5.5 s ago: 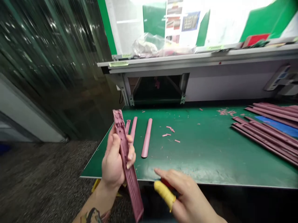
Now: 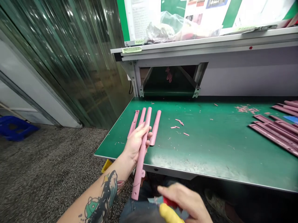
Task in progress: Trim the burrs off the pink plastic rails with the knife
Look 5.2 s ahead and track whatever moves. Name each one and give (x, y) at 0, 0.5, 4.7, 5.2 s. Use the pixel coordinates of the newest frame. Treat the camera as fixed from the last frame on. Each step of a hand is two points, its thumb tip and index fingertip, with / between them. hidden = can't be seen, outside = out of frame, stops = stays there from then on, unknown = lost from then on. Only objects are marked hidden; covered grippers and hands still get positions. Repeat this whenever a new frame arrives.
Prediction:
red-handled trimming knife: (158, 200) (168, 209) (187, 164) (190, 145)
pink plastic rail: (142, 154) (154, 164) (274, 124) (274, 124)
left hand: (148, 127)/(148, 124) (166, 139)/(162, 130) unknown

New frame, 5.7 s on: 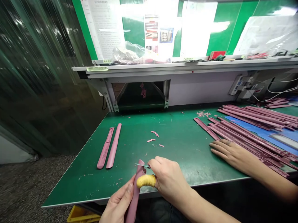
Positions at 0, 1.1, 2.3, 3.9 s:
red-handled trimming knife: (146, 166) (150, 162) (176, 210) (165, 193)
pink plastic rail: (134, 198) (139, 203) (131, 222) (106, 180)
left hand: (137, 183)/(141, 176) (143, 185)/(144, 175) (135, 191)/(138, 179) (103, 183)/(109, 160)
right hand: (142, 176)/(155, 174) (144, 174)/(156, 170) outside/(168, 217) (163, 200)/(156, 191)

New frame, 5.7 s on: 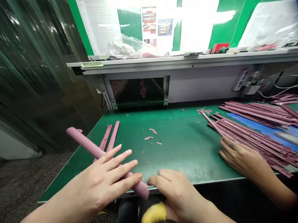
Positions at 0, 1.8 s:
pink plastic rail: (108, 162) (104, 197)
left hand: (113, 177)/(140, 176) (125, 196)/(136, 173)
right hand: (147, 210)/(149, 188) (146, 196)/(152, 187)

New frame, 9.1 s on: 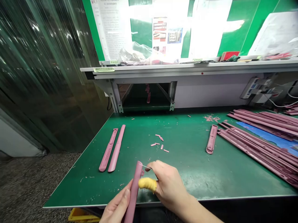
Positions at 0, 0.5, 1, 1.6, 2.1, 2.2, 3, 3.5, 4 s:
red-handled trimming knife: (148, 168) (145, 179) (146, 214) (147, 167) (147, 205) (147, 215) (146, 162) (159, 197) outside
pink plastic rail: hidden (134, 199) (119, 188) (135, 203) (119, 201) (119, 203) (131, 198) (116, 191) (95, 182)
right hand: (144, 178)/(147, 173) (138, 188)/(151, 188) outside/(142, 202) (138, 182)/(151, 176) unknown

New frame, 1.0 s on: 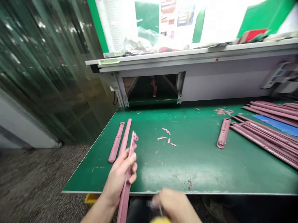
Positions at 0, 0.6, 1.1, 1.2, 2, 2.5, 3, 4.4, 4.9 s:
red-handled trimming knife: (156, 204) (155, 159) (156, 196) (157, 205) (154, 155) (169, 189) (173, 222) (162, 186) (177, 193)
pink plastic rail: (128, 178) (144, 193) (128, 190) (128, 192) (140, 189) (125, 182) (105, 173) (78, 165) (120, 183)
left hand: (136, 152)/(136, 147) (149, 172)/(148, 163) (131, 145)/(133, 141) (133, 148)/(134, 143) (143, 174)/(145, 163) unknown
right hand: (148, 214)/(151, 192) (147, 174)/(159, 168) unknown

